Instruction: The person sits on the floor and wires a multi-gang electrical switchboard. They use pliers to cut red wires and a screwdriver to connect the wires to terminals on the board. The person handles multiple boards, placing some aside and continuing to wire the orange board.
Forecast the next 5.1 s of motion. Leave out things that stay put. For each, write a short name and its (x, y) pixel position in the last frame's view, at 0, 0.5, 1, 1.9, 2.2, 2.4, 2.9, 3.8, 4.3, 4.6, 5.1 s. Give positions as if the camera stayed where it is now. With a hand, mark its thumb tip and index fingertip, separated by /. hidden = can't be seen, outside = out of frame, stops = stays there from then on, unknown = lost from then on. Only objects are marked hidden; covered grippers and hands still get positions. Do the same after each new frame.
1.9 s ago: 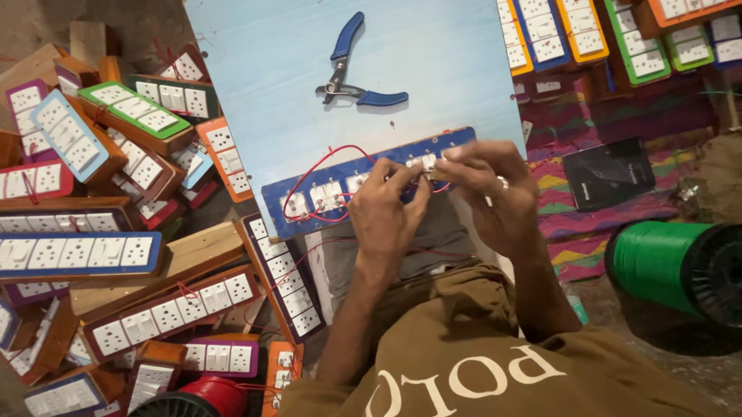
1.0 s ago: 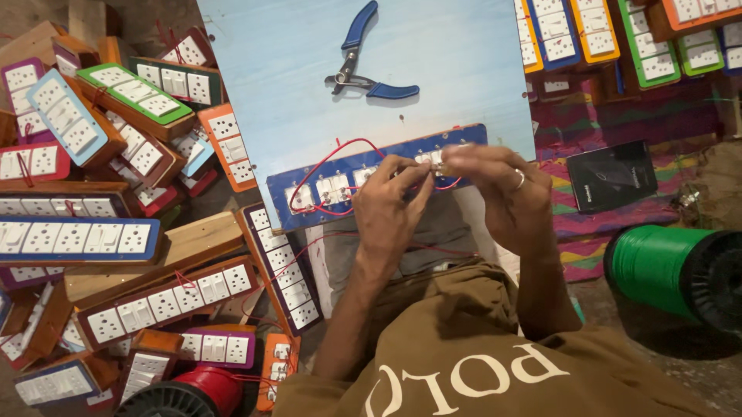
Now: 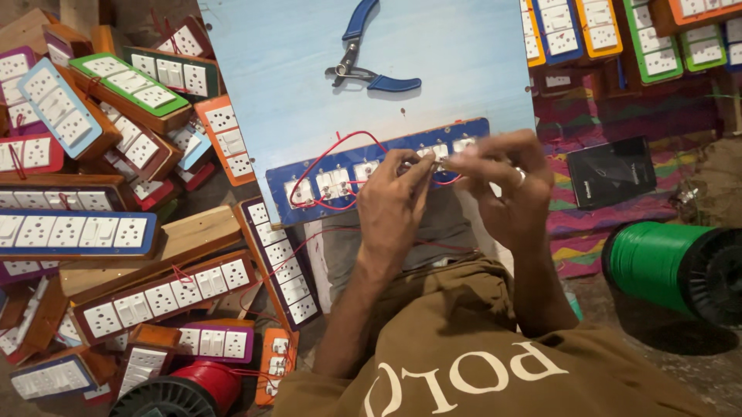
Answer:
blue switchboard panel: (378, 173) (383, 173) (380, 173) (377, 172) (384, 173) (380, 175) (359, 262) (395, 274) (376, 255) (380, 270) (391, 137)
wooden box of the blue switchboard: hidden hidden hidden hidden hidden hidden (421, 159) (421, 159) (421, 159) (421, 159) (363, 184)
yellow-handled screwdriver: (452, 164) (461, 163) (450, 167) (448, 175) (470, 124) (381, 137) stops
left hand: (433, 171)/(433, 155) (434, 173)/(428, 163) (436, 172)/(430, 161) (433, 168)/(428, 157) (441, 173)/(431, 155) (433, 222)/(423, 215) (359, 291)/(410, 232) (311, 309)/(487, 291) (346, 280)/(490, 263) (320, 291)/(428, 232) (383, 191)/(388, 179)
right hand: (457, 170)/(456, 160) (482, 159)/(474, 151) (458, 172)/(458, 160) (459, 181)/(459, 166) (525, 109)/(551, 91) (413, 108)/(416, 93) (493, 329)/(482, 327) (618, 393)/(614, 392) (483, 266)/(499, 223) (470, 251)/(486, 183) (452, 181)/(457, 125)

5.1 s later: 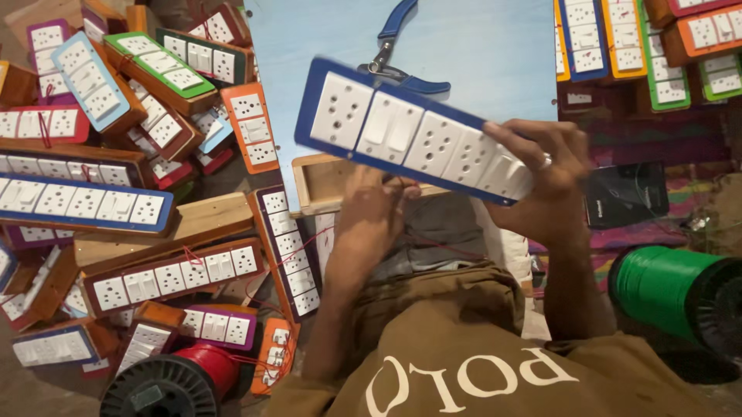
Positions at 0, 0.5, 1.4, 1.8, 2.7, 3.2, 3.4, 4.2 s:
blue switchboard panel: (423, 136) (432, 121) (426, 144) (403, 165) (398, 172) (405, 169) (405, 170) (424, 97)
wooden box of the blue switchboard: (388, 180) (397, 175) (401, 180) (399, 204) hidden hidden hidden (431, 124)
orange switchboard panel: (561, 41) (561, 41) (561, 41) (561, 41) (561, 41) (561, 41) outside (675, 88)
left hand: (408, 188)/(414, 177) (405, 173)/(409, 164) (405, 183)/(395, 185) (400, 205)/(393, 209) (419, 284)/(421, 292) (443, 204)/(418, 140) (445, 211)/(419, 145) (457, 124)/(413, 75)
right hand: (477, 184)/(492, 129) (474, 187)/(484, 127) (471, 193)/(467, 136) (448, 217)/(446, 149) (430, 197)/(437, 142) (573, 16)/(580, 13) (568, 57)/(578, 51) (612, 131)/(635, 74)

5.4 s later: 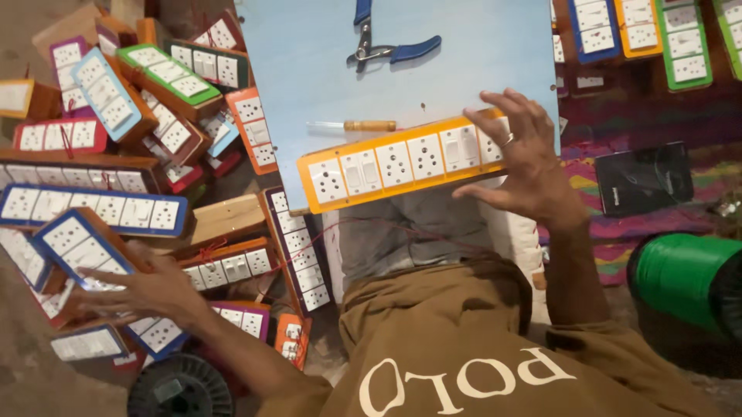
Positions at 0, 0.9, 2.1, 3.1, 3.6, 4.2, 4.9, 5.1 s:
wooden box of the blue switchboard: (128, 264) (142, 274) stops
orange switchboard panel: (408, 162) (465, 141) (415, 155) stops
wooden box of the orange switchboard: (408, 130) (372, 146) (418, 187) stops
blue-handled pliers: (377, 44) (377, 44) (377, 44) (529, 70) (495, 177) (461, 191) (481, 156) (486, 148)
red wire: (388, 222) (388, 222) (330, 242) (399, 195) (463, 160) (430, 173) (416, 213) (440, 200)
left hand: (134, 239)/(71, 263) (339, 191)/(305, 139) (413, 240)/(411, 239) (407, 225)/(425, 181) (474, 161)/(465, 138) (437, 162)/(433, 153) (427, 200)/(419, 182) (442, 198)/(437, 185)
right hand: (452, 199)/(464, 113) (508, 155)/(578, 65) (449, 134)/(474, 59) (538, 99)/(516, 59) (479, 196)/(474, 144) (439, 199)/(442, 145) (443, 176)/(438, 127) (453, 152)/(450, 108)

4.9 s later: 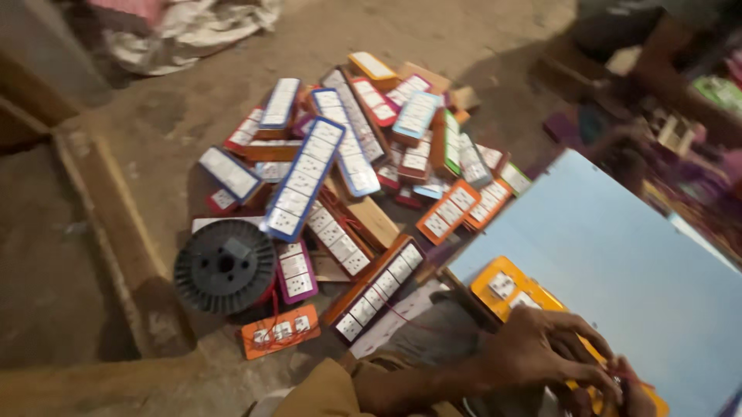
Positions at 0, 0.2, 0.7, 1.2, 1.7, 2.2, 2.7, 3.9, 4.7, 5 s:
blue-handled pliers: (613, 396) (616, 396) (610, 398) outside (676, 415) (629, 369) (638, 370) (572, 395) (593, 399) (596, 395)
red wire: (612, 373) (632, 385) (625, 376) (680, 394) (721, 390) (656, 343) (642, 339) (593, 367) (609, 372) (612, 371)
left hand: (597, 375)/(596, 358) (604, 385)/(600, 374) (606, 370)/(605, 364) (671, 391)/(676, 380) (700, 407)/(693, 378) (659, 363)/(608, 343) (659, 361)/(608, 336) (590, 380)/(557, 366) (598, 381)/(550, 367) (602, 377)/(550, 363)
right hand: (576, 374)/(605, 345) (586, 370)/(612, 345) (590, 392)/(618, 372) (627, 405)/(655, 393) (662, 402)/(679, 398) (623, 394)/(615, 364) (622, 398)/(616, 360) outside/(556, 391) outside/(576, 394) outside/(575, 391)

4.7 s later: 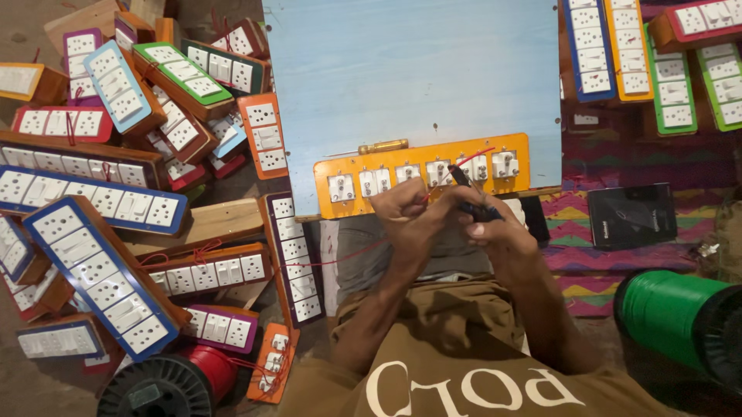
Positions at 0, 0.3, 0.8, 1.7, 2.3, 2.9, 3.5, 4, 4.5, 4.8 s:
blue-handled pliers: (470, 195) (468, 190) (485, 135) (463, 48) stops
red wire: (457, 168) (458, 165) (436, 155) (479, 176) (483, 196) (477, 195) (414, 190) (430, 191) (444, 213) (458, 222)
left hand: (454, 187)/(415, 216) (453, 182)/(412, 214) (445, 156)/(429, 177) (465, 208)/(466, 201) (477, 209)/(476, 202) (489, 225)/(467, 212) (422, 193)/(410, 202) (424, 195)/(427, 199) (438, 222)/(438, 231) (442, 235)/(446, 236)
right hand: (482, 228)/(458, 202) (477, 231)/(455, 201) (477, 160)/(488, 106) (533, 134)/(524, 148) (523, 150)/(515, 161) (486, 175)/(494, 175) (504, 157)/(519, 128) (461, 177)/(467, 154) (460, 201)/(463, 178) (466, 204)/(488, 202)

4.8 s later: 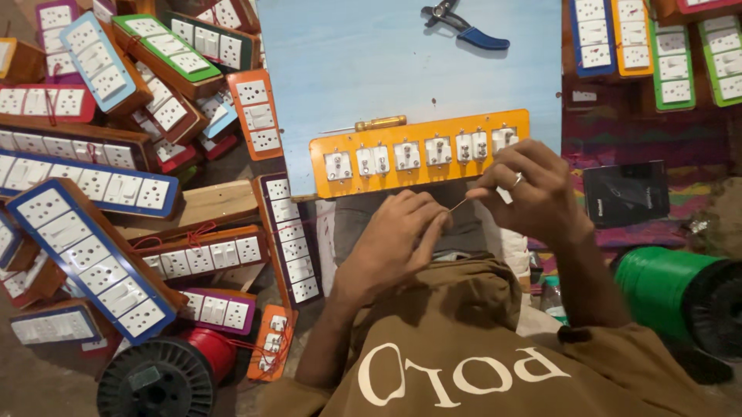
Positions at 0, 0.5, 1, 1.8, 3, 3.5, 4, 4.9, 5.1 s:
red wire: (454, 207) (448, 184) (379, 167) (448, 170) (432, 157) (432, 156) (440, 159) (386, 180) (480, 145)
left hand: (438, 221)/(442, 222) (425, 203)/(434, 181) (372, 173)/(373, 163) (438, 175)/(433, 169) (432, 161)/(419, 158) (428, 160)/(418, 156) (437, 162)/(430, 157) (458, 175)/(461, 165) (468, 170)/(478, 144)
right hand: (463, 188)/(486, 186) (473, 168)/(492, 178) (386, 123)/(392, 117) (468, 169)/(479, 160) (512, 145)/(520, 146) (494, 153)/(502, 148) (488, 156)/(497, 148) (565, 146)/(590, 131) (540, 143)/(556, 128)

